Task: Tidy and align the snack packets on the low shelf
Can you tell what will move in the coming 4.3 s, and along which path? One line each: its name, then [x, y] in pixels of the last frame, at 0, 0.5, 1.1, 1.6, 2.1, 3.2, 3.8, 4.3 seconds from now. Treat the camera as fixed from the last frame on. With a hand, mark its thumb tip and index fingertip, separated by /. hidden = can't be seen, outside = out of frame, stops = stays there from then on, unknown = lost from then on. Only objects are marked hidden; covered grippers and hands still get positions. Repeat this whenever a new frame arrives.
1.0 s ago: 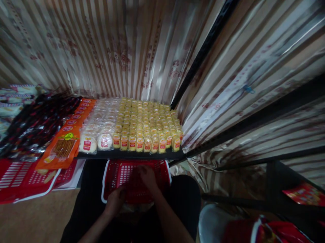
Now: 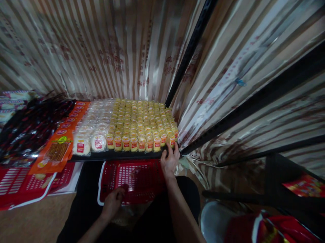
yellow snack packet with red label: [171, 140] [173, 139] [171, 139] [176, 138] [176, 136] stops
left hand: [120, 193]/[126, 193] [147, 180]/[153, 181] [147, 187]/[154, 187] [147, 192]/[153, 194] [149, 197]/[151, 202] [145, 201]/[149, 202] [147, 176]/[154, 175] [159, 153]/[163, 150]
right hand: [167, 151]/[167, 144] [167, 150]/[168, 143] [167, 150]/[167, 143] [167, 149]/[171, 140] [168, 148]/[172, 140] [167, 149]/[173, 140] stops

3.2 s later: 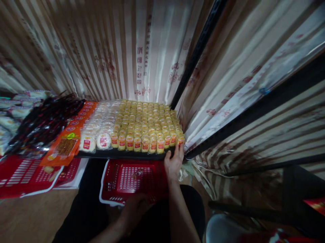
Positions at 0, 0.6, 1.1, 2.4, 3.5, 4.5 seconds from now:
left hand: [146, 203]/[149, 205] [149, 177]/[155, 176] [161, 155]/[166, 152] [131, 161]/[136, 147] [121, 160]/[124, 146] [94, 167]/[99, 153]
right hand: [170, 152]/[177, 143] [170, 151]/[180, 143] [171, 150]/[178, 141] [152, 159]/[150, 149] [148, 160]/[153, 148] [144, 166]/[147, 153]

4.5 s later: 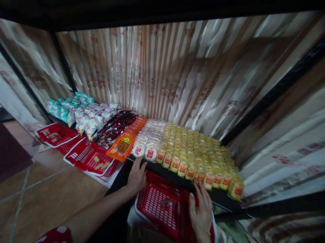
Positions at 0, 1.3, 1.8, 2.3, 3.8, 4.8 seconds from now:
left hand: [141, 173]/[147, 163] [122, 166]/[128, 159] [145, 171]/[153, 162] [171, 171]/[179, 162] [183, 170]/[184, 160] [181, 173]/[188, 167]
right hand: [191, 196]/[194, 184] [175, 241]/[175, 235] [174, 235]/[173, 226] [184, 171]/[185, 162] unknown

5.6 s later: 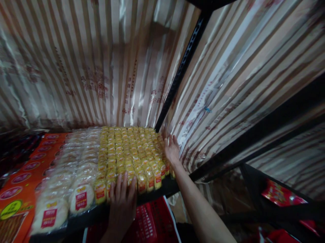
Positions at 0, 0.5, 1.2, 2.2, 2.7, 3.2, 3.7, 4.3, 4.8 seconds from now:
left hand: [132, 192]/[134, 179] [132, 191]/[135, 179] [131, 194]/[139, 183] [160, 134]/[158, 131] [161, 137]/[159, 137] [161, 136]/[159, 136] [163, 138]/[161, 135] [160, 136]/[161, 136] unknown
right hand: [165, 141]/[168, 137] [171, 172]/[176, 161] [168, 173]/[176, 163] [168, 170]/[175, 162] stops

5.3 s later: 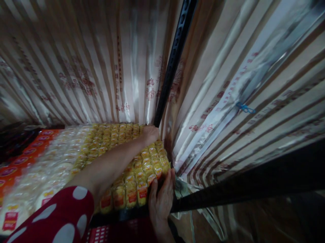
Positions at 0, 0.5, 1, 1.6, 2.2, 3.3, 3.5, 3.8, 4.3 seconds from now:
left hand: [159, 136]/[156, 132] [159, 138]/[156, 134] [160, 140]/[158, 136] [160, 141]/[157, 138] [160, 140]/[158, 137] [160, 147]/[158, 148] [161, 154]/[159, 152] [160, 151]/[158, 151] [160, 149]/[158, 149]

